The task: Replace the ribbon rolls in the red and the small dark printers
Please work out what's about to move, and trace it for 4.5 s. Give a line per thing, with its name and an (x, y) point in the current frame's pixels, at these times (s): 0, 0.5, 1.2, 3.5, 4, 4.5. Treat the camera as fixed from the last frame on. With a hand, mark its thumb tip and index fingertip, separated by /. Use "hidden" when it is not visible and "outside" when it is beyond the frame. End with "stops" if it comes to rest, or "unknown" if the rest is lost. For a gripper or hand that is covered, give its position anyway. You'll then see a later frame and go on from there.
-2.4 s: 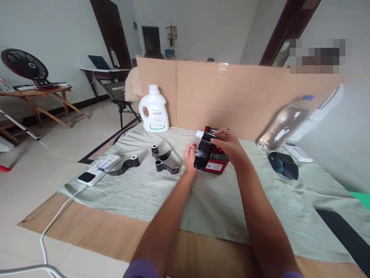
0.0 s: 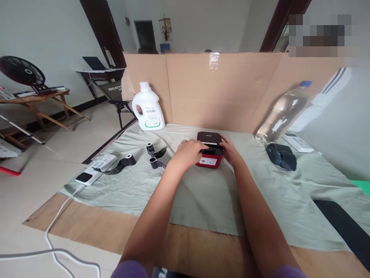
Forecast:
red printer with black lid: (210, 151) (209, 151) (208, 151) (153, 130) stops
right hand: (220, 143)/(218, 135) (219, 145)/(215, 136) (221, 143)/(216, 138) (153, 136)/(158, 125) (154, 136)/(159, 125) (174, 143)/(174, 140)

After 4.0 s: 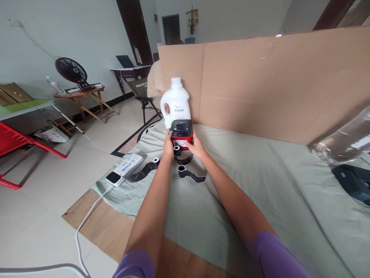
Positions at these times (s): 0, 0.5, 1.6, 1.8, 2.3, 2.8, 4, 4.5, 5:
small dark printer: (353, 182) (353, 182) (343, 182) (297, 175) (247, 176) (252, 182) (249, 184) stops
right hand: (183, 140)/(188, 127) (207, 151)/(203, 146) (336, 185)/outside (297, 181)/(333, 161) (243, 186)/(265, 163) (277, 169)/(267, 161) (279, 169)/(275, 161) (279, 169)/(275, 160) (276, 169)/(273, 160)

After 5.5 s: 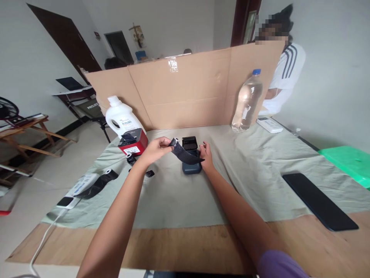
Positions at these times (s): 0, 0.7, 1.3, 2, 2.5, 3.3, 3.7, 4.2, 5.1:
black ribbon roll with white core: (131, 159) (131, 159) (131, 159) (132, 146) (168, 151) (186, 151) (187, 153) (190, 156) hidden
black ribbon roll with white core: (176, 146) (111, 176) (118, 176) stops
left hand: (175, 148)/(173, 146) (114, 170)/(110, 174) (107, 165)/(108, 166) (136, 147)/(132, 141) (176, 162)/(173, 154) (182, 167)/(178, 159) (187, 169)/(182, 162) (190, 172)/(186, 163) (193, 176)/(191, 178)

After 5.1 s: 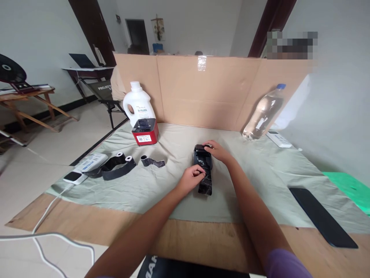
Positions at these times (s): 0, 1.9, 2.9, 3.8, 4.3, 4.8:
red printer with black lid: (146, 132) (146, 132) (146, 132) (146, 131) (169, 126) (201, 155)
small dark printer: (203, 160) (262, 147) stops
left hand: (207, 174)/(204, 175) (260, 142)/(258, 142) (262, 171)/(255, 171) (136, 127)/(138, 131) (159, 128)/(159, 122) (195, 160)/(189, 148)
right hand: (205, 148)/(202, 146) (277, 139)/(265, 142) (311, 131)/(303, 130) unknown

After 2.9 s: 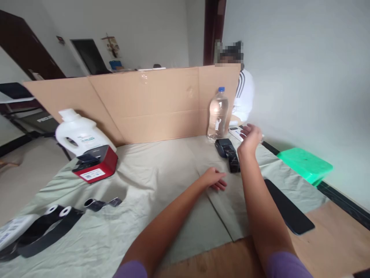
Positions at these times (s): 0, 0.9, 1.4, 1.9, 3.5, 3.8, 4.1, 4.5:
red printer with black lid: (95, 164) (96, 163) (115, 154) (161, 176) stops
left hand: (227, 173)/(221, 175) (76, 164)/(84, 166) (94, 162)/(98, 154) (147, 189)/(143, 173) stops

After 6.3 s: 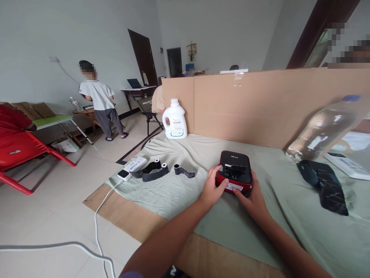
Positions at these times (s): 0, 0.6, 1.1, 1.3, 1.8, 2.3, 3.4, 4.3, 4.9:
black ribbon roll with white core: hidden hidden hidden hidden hidden (230, 165) (203, 143) (184, 151) (182, 152)
right hand: (234, 188)/(251, 170) (234, 188)/(250, 170) (235, 188)/(250, 170) (235, 187)/(250, 169) (249, 169)/(246, 159) (234, 170)/(229, 168) (200, 140)/(204, 144) (183, 152)/(186, 146) (168, 159)/(166, 160)

